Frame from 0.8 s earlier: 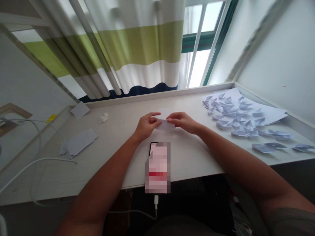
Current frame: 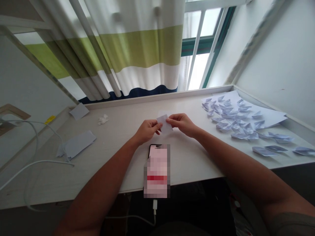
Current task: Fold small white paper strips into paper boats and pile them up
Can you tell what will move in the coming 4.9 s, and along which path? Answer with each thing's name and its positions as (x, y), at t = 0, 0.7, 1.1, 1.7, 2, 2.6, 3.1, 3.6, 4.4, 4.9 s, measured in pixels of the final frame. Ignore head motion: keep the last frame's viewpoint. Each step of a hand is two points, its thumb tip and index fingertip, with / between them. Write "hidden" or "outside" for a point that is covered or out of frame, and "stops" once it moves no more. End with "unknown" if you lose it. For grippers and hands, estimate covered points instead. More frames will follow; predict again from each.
left hand: (167, 124)/(163, 130) (167, 122)/(162, 128) (164, 119)/(161, 126) (164, 121)/(161, 123) (161, 120)/(161, 119) (160, 121)/(161, 120) (164, 125)/(162, 119) (169, 125)/(166, 127) (163, 119)/(159, 123) (162, 117)/(159, 121)
right hand: (165, 119)/(166, 124) (167, 115)/(169, 123) (162, 120)/(168, 126) (164, 121)/(163, 122) (167, 119)/(165, 118) (167, 119)/(165, 120) (165, 121)/(163, 121) (163, 122)/(165, 125) (164, 124)/(161, 117) (165, 123)/(162, 121)

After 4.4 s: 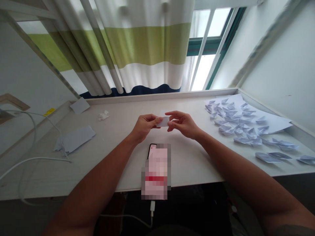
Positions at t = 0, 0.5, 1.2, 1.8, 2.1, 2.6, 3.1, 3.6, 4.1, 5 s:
small white folding paper: (163, 121) (163, 120) (160, 120) (165, 122) (166, 124) (167, 124) (168, 125) (169, 126) (169, 123) (167, 121)
left hand: (165, 118)/(161, 121) (165, 116)/(161, 120) (167, 118)/(166, 121) (168, 120)/(167, 118) (169, 122)/(166, 122) (170, 123)/(165, 123) (171, 125)/(167, 124) (172, 126)/(169, 126) (171, 123)/(166, 123) (168, 119)/(165, 116)
right hand: (166, 124)/(163, 116) (167, 122)/(164, 120) (166, 123)/(164, 123) (167, 120)/(168, 121) (166, 121)/(167, 120) (165, 121)/(165, 122) (166, 123)/(166, 123) (166, 121)/(166, 124) (168, 119)/(167, 121) (169, 119)/(167, 120)

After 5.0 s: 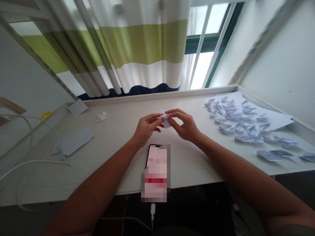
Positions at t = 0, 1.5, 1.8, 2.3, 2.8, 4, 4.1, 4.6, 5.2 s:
left hand: (166, 119)/(164, 116) (162, 119)/(163, 122) (165, 117)/(164, 122) (163, 116)/(163, 121) (164, 117)/(164, 124) (165, 118)/(165, 118) (164, 117)/(165, 118) (167, 119)/(165, 118) (171, 122)/(168, 121)
right hand: (167, 119)/(165, 120) (164, 123)/(159, 123) (165, 126)/(159, 124) (165, 122)/(163, 112) (163, 127)/(161, 118) (165, 120)/(165, 121) (166, 120)/(165, 121) (165, 121)/(164, 122) (165, 119)/(168, 119)

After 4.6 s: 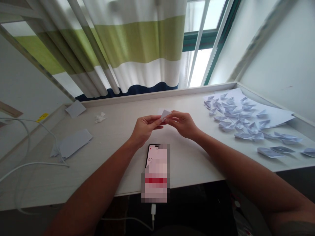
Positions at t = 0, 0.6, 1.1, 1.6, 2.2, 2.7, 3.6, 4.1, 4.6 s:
small white folding paper: (165, 116) (166, 117) (167, 116) (167, 115) (161, 121) (160, 122) (158, 124) (158, 124) (161, 117)
left hand: (165, 118)/(164, 117) (170, 121)/(167, 120) (167, 120)/(164, 119) (164, 117)/(161, 116) (164, 118)/(162, 116) (163, 118)/(161, 119) (164, 118)/(159, 120) (164, 118)/(157, 119) (165, 124)/(159, 117)
right hand: (164, 121)/(163, 121) (163, 118)/(167, 118) (165, 117)/(167, 113) (166, 116)/(165, 116) (163, 121)/(163, 122) (160, 125)/(163, 122) (160, 129)/(160, 126) (161, 130)/(159, 128) (163, 124)/(162, 120)

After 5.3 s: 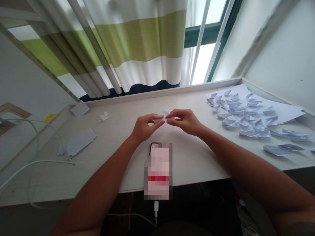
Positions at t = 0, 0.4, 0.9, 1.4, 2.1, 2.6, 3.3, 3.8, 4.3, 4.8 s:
left hand: (165, 122)/(165, 117) (166, 125)/(166, 118) (167, 121)/(165, 116) (168, 121)/(165, 114) (165, 119)/(165, 115) (167, 120)/(165, 118) (166, 118)/(163, 120) (165, 116)/(165, 119) (164, 115)/(161, 116) (167, 120)/(165, 119)
right hand: (166, 122)/(166, 119) (165, 121)/(167, 121) (164, 118)/(167, 120) (162, 118)/(167, 120) (165, 118)/(164, 118) (165, 117)/(165, 121) (164, 119)/(165, 120) (165, 117)/(165, 119) (166, 115)/(166, 117) (163, 120)/(166, 115)

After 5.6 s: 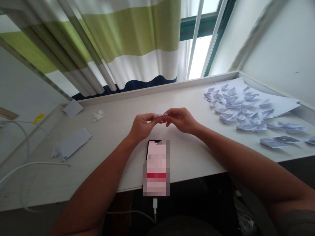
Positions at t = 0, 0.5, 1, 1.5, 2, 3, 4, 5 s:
small white folding paper: (160, 117) (158, 116) (160, 117) (158, 115) (156, 118) (161, 111) (162, 111) (162, 114)
left hand: (165, 119)/(164, 118) (165, 115)/(161, 118) (164, 117)/(160, 119) (163, 116)/(155, 112) (163, 120)/(158, 113) (157, 112)/(153, 111) (159, 114)/(156, 113) (160, 116)/(157, 116)
right hand: (161, 117)/(163, 121) (162, 113)/(163, 115) (161, 116)/(165, 118) (165, 108)/(163, 110) (161, 119)/(162, 121) (165, 109)/(167, 112) (164, 111)/(165, 115) (162, 113)/(165, 116)

